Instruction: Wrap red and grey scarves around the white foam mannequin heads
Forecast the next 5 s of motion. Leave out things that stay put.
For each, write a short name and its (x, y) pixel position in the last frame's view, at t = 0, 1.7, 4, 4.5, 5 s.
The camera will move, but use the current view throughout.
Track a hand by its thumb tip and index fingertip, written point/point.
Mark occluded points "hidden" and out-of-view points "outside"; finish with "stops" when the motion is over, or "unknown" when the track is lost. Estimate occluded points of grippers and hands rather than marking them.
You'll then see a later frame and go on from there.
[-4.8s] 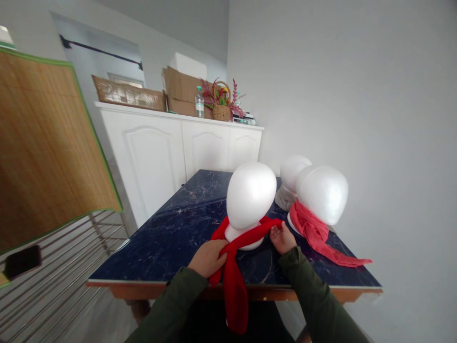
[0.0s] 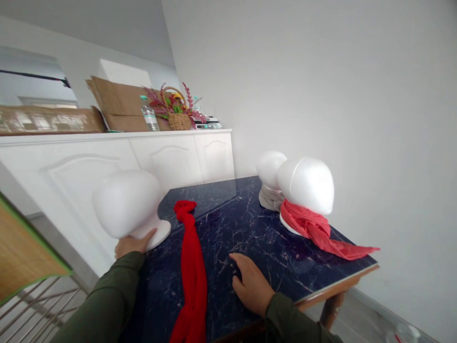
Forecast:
white foam mannequin head: (306, 191) (243, 236) (270, 243) stops
coral red sheer scarf: (315, 229) (268, 299) (187, 153) (199, 267) (198, 280)
right hand: (239, 278)/(231, 255) (283, 321)/(275, 295) (226, 83)/(209, 107) outside (285, 299)/(294, 312)

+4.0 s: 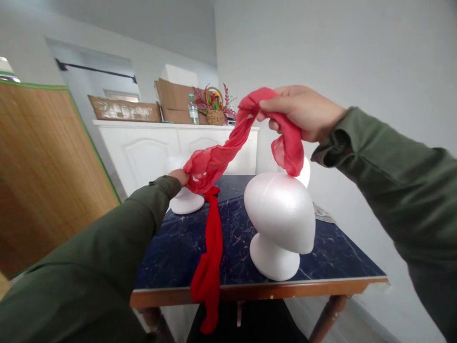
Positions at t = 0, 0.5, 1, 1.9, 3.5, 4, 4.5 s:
white foam mannequin head: (279, 222) (279, 222) (279, 222) (185, 205) (158, 199) stops
white foam mannequin head: (303, 174) (303, 174) (303, 174) (303, 174) (303, 174) (303, 174) (286, 175)
coral red sheer scarf: (232, 145) (222, 229) (216, 245) (220, 248) stops
grey scarf: (321, 213) (321, 213) (321, 213) (321, 213) (321, 213) (299, 201) (299, 205)
right hand: (266, 101)/(251, 116) (226, 306)/(221, 282) (284, 275)/(289, 287) (217, 274)/(222, 230) (235, 279)/(237, 248) (290, 206)/(302, 199) (292, 211)/(294, 211)

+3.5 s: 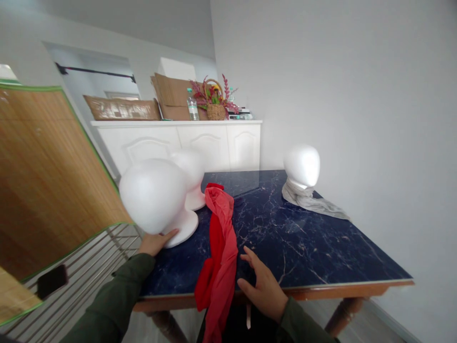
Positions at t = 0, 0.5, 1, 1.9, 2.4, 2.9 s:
white foam mannequin head: (302, 170) (302, 170) (300, 170) (350, 210) (335, 215) (334, 225)
grey scarf: (308, 201) (309, 198) (310, 202) (325, 278) (305, 296) (293, 288)
left hand: (177, 228)/(171, 222) (176, 264)/(145, 246) (202, 290)/(185, 260) (298, 277)/(307, 256) (290, 256)/(283, 235) (288, 265)/(284, 242)
right hand: (243, 284)/(244, 250) (299, 202)/(311, 194) (301, 207)/(303, 207) (329, 297)/(307, 285) (304, 306)/(285, 311) (310, 269)/(302, 285)

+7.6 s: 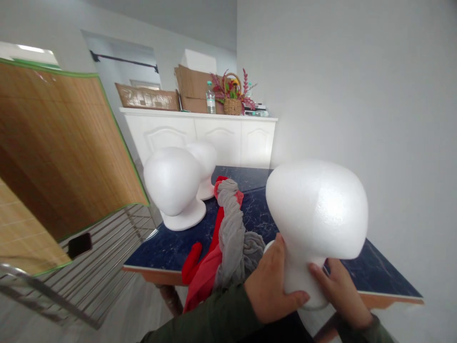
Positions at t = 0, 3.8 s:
white foam mannequin head: (316, 224) (112, 232)
right hand: (306, 263)/(308, 249) (218, 321)/(213, 320)

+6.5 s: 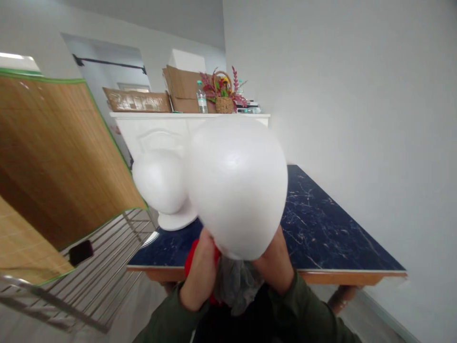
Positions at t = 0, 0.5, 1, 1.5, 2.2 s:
white foam mannequin head: (236, 189) (288, 189) stops
grey scarf: (237, 282) (237, 282) (245, 239) (249, 238) (308, 235)
right hand: (245, 246)/(251, 217) (282, 218)/(289, 206) (278, 237)/(281, 228) (244, 207)/(240, 220) (317, 226)/(300, 215)

